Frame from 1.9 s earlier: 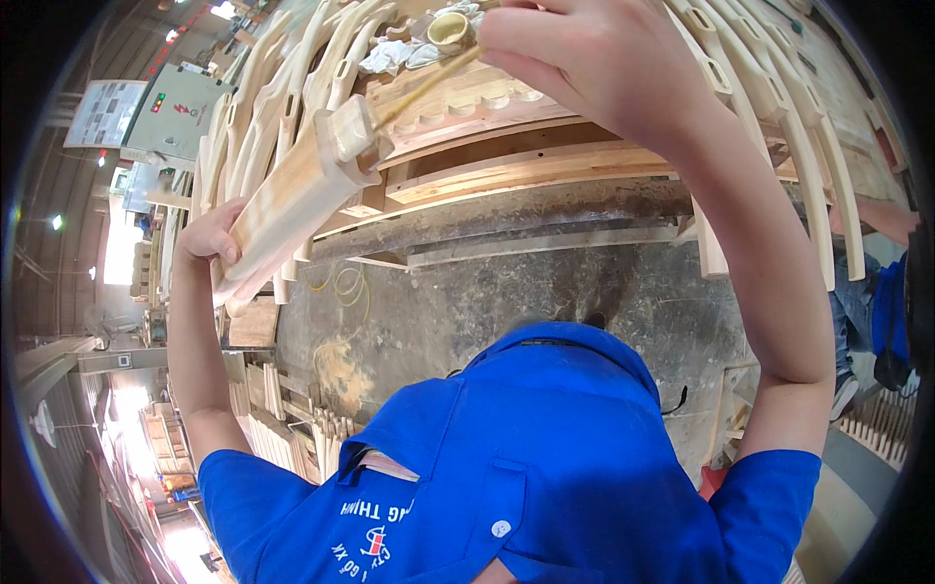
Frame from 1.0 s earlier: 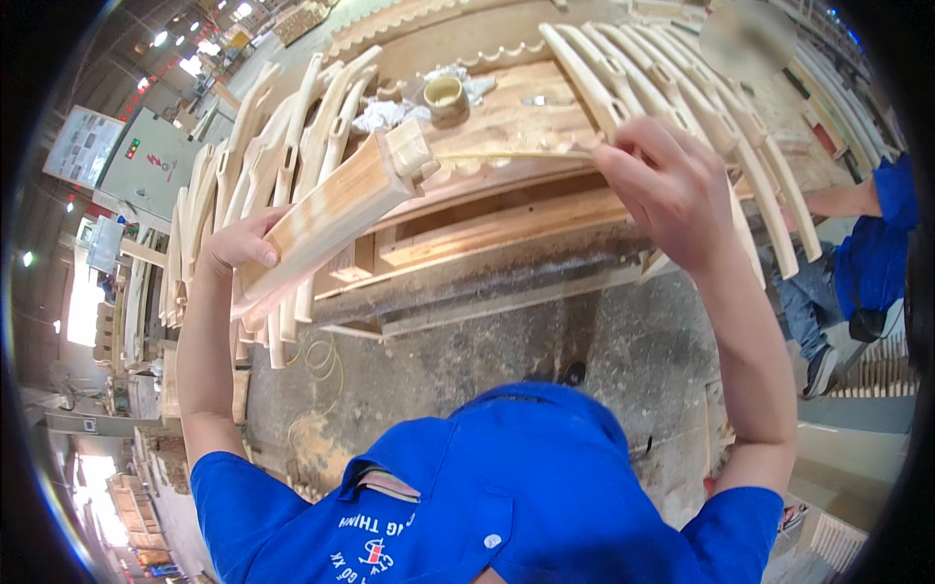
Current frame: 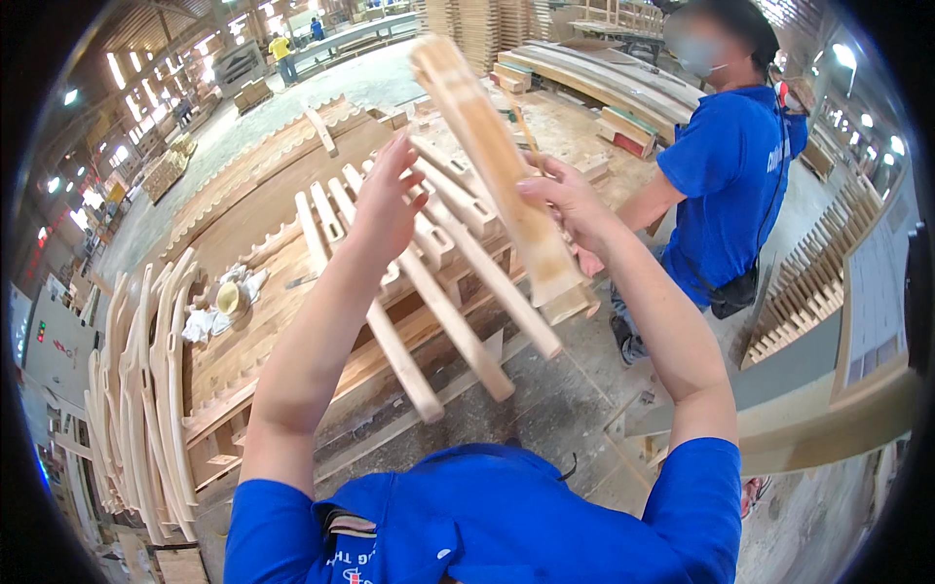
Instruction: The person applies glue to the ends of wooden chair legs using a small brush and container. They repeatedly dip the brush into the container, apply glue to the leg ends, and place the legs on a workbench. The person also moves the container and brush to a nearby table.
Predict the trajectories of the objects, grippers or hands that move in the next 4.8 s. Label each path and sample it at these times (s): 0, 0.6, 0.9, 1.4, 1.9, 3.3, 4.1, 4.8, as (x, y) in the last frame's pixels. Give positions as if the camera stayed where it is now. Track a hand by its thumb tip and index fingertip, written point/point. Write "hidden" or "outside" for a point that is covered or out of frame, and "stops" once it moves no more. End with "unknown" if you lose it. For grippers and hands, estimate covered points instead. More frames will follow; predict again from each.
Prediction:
bundle of flat wooden rails with tenons: (500, 178) (522, 195) (525, 195) (514, 189) stops
thin wooden glue brush: (526, 134) (523, 167) (521, 176) (515, 198) (505, 238) (509, 393) (540, 311) (516, 197)
glue cup with flat brown handle: (231, 299) (231, 299) (231, 299) (231, 299) (231, 299) (228, 287) (425, 325) (413, 236)
left hand: (400, 140)/(416, 145) (251, 413)/(254, 411) (251, 411)/(265, 381) (245, 404)/(252, 398) (224, 402)/(222, 398) (203, 289)/(218, 270) (385, 285)/(415, 277) (381, 189)/(400, 188)
right hand: (519, 184)/(515, 159) (524, 184)/(517, 189) (531, 192)/(531, 196) (573, 162)/(567, 164) (503, 267)/(496, 266) (496, 405)/(486, 386) (525, 317)/(517, 317) (523, 194)/(511, 194)

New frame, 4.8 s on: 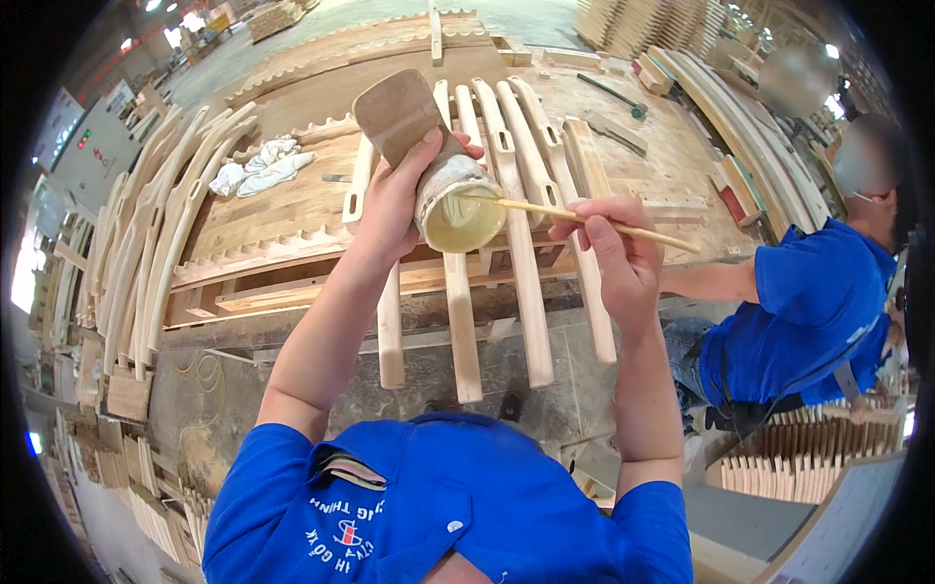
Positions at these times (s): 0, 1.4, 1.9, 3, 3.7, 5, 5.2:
thin wooden glue brush: (584, 220) (586, 161) (599, 122) (558, 99) (556, 94) (632, 222) (646, 207)
glue cup with flat brown handle: (453, 199) (480, 162) (517, 198) (601, 273) (597, 269) (470, 222) (487, 220)
left hand: (435, 133)/(462, 139) (440, 135)/(460, 132) (485, 175)/(504, 174) (580, 235)/(600, 243) (574, 232)/(594, 237) (404, 180)/(446, 158) (422, 170)/(469, 152)
right hand: (594, 221)/(581, 212) (609, 161)/(605, 154) (621, 111)/(618, 122) (549, 96)/(553, 97) (552, 98)/(553, 93) (628, 224)/(625, 216) (641, 207)/(641, 199)

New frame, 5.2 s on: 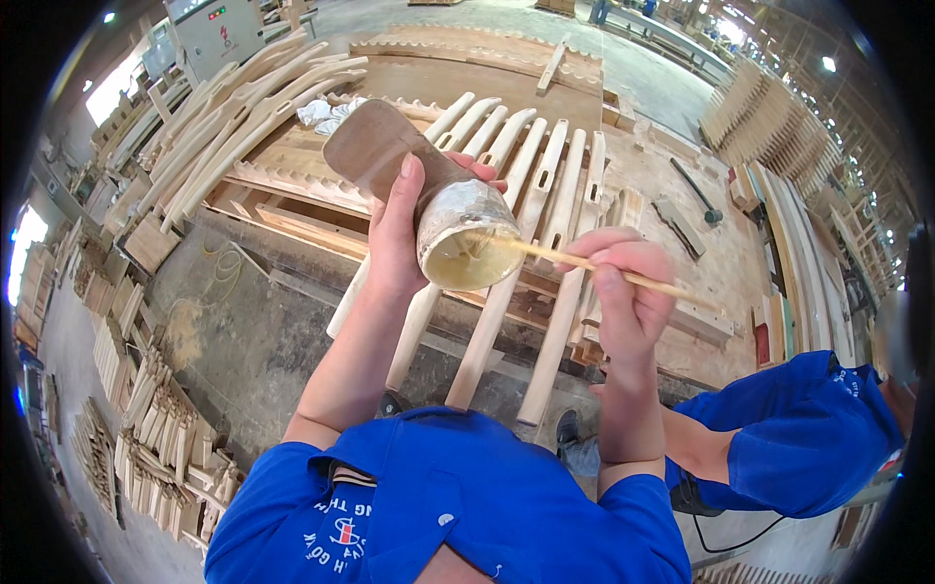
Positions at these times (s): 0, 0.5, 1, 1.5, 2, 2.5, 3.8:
thin wooden glue brush: (599, 269) (600, 276) (588, 290) (594, 295) (568, 299) (550, 266) (612, 218)
glue cup with flat brown handle: (459, 226) (456, 225) (455, 230) (455, 233) (445, 220) (455, 227) (539, 321)
left hand: (404, 157)/(462, 161) (401, 153)/(464, 156) (405, 155)/(466, 159) (405, 163)/(464, 165) (359, 199)/(421, 151) (383, 188)/(428, 173) (521, 283)/(545, 280)
right hand: (595, 268)/(595, 258) (602, 278)/(598, 268) (607, 289)/(604, 279) (606, 289)/(603, 282) (588, 304)/(583, 301) (588, 272)/(586, 265) (615, 203)/(621, 215)

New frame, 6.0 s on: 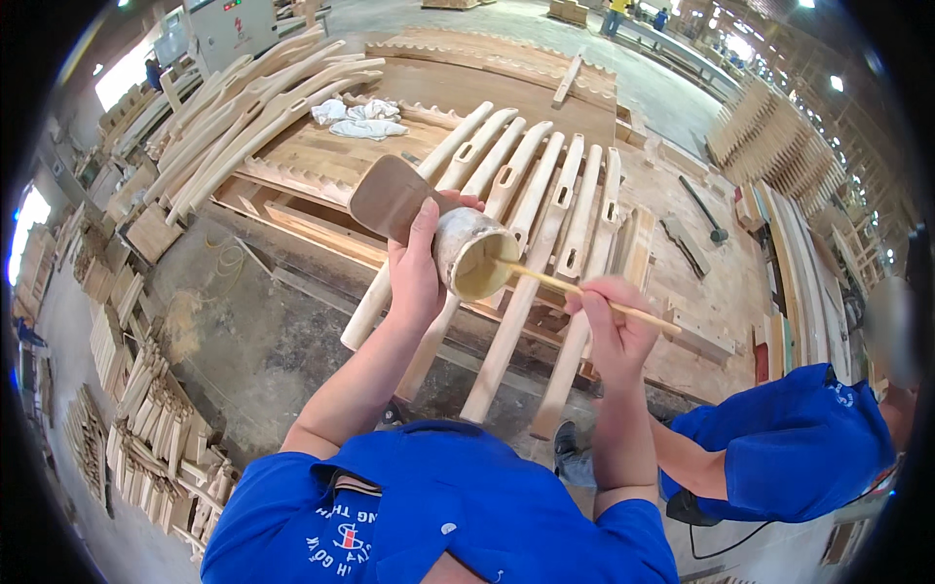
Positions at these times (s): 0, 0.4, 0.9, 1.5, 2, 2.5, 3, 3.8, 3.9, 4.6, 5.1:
thin wooden glue brush: (587, 295) (550, 257) (553, 254) (565, 285) (583, 276) (586, 292) (564, 314) (507, 268) (498, 256) (486, 281) (550, 261)
glue cup with flat brown handle: (467, 250) (422, 226) (417, 216) (418, 223) (431, 227) (442, 219) (441, 220) (406, 214) (403, 212) (415, 213) (481, 221)
left hand: (421, 202)/(450, 193) (370, 175)/(413, 169) (370, 146)/(421, 150) (368, 149)/(420, 148) (377, 147)/(437, 151) (379, 144)/(444, 138) (343, 181)/(425, 136) (326, 187)/(394, 135) (317, 183)/(388, 134) (328, 204)/(382, 146) (432, 189)/(467, 185)
right hand: (581, 296)/(576, 290) (556, 259)/(541, 254) (553, 259)/(536, 251) (585, 281)/(564, 272) (599, 286)/(579, 277) (608, 296)/(592, 284) (595, 327)/(578, 311) (561, 303)/(550, 287) (555, 297)/(545, 277) (532, 308)/(513, 291) (587, 285)/(584, 273)

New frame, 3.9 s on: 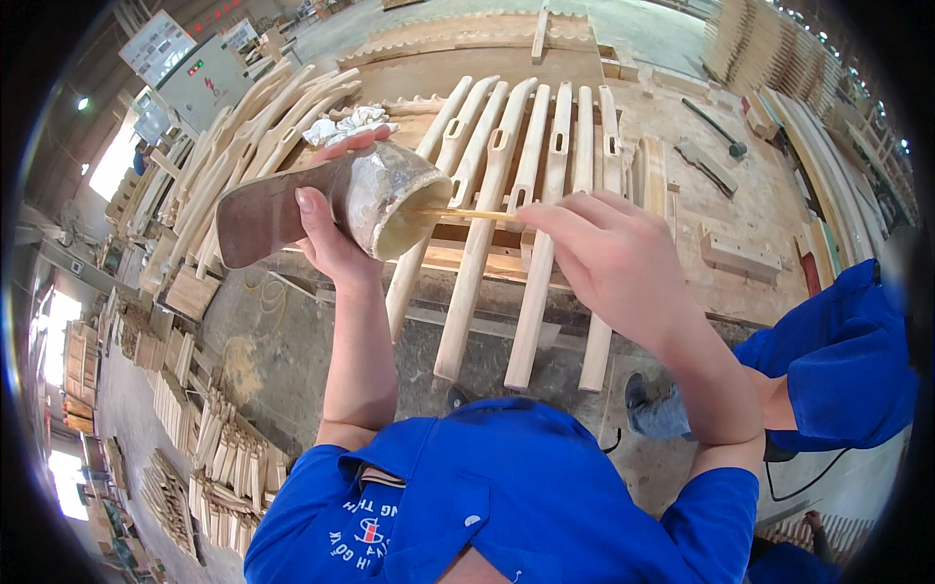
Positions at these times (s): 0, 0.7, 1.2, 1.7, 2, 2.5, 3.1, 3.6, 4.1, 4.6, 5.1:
thin wooden glue brush: (489, 216) (493, 247) (561, 213) (648, 161) (639, 153) (639, 151) (642, 157) (646, 158) (645, 148) (640, 141) (641, 162)
glue cup with flat brown handle: (384, 200) (398, 198) (483, 191) (479, 241) (441, 257) (442, 264) (444, 265) (446, 263) (447, 258) (447, 256) (449, 251)
left hand: (294, 198)/(352, 135) (312, 213)/(351, 148) (425, 174)/(460, 161) (434, 220)/(466, 209) (396, 234)/(430, 220) (397, 240)/(429, 227) (399, 238)/(430, 228) (400, 235)/(433, 221) (402, 229)/(434, 218) (403, 229)/(435, 218) (408, 223)/(440, 214)
right hand: (561, 243)/(542, 224) (546, 262)/(524, 250) (605, 227)/(598, 216) (666, 168)/(666, 179) (658, 157)/(660, 168) (661, 152)/(662, 160) (664, 156)/(667, 165) (669, 159)/(673, 169) (667, 152)/(668, 159) (662, 143)/(664, 150) (656, 175)/(660, 175)

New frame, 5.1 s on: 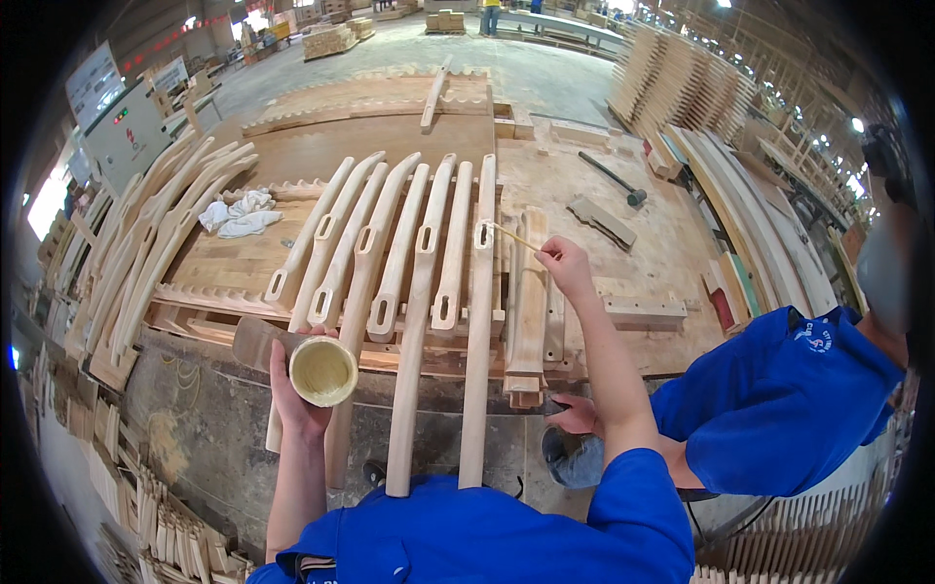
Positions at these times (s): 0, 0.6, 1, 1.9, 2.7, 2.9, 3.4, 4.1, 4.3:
thin wooden glue brush: (522, 241) (524, 255) (521, 231) (513, 218) (133, 449) (124, 460) (96, 433) (151, 393) (193, 406)
glue cup with flat brown handle: (318, 368) (314, 373) (318, 376) (273, 376) (140, 475) (137, 487) (124, 475) (118, 495) (112, 482)
left hand: (278, 342)/(306, 331) (273, 347)/(299, 335) (274, 350)/(301, 340) (227, 361)/(254, 342) (121, 484)/(125, 470) (119, 495)/(124, 483) (112, 486)/(116, 473) (114, 500)/(112, 488) (108, 483)/(107, 474)
right hand: (538, 253)/(543, 252) (549, 271)/(547, 264) (547, 240)/(544, 235) (528, 216)/(529, 210) (131, 434)/(138, 429) (120, 444)/(121, 441) (97, 432)/(96, 430) (151, 391)/(155, 389) (191, 404)/(198, 403)

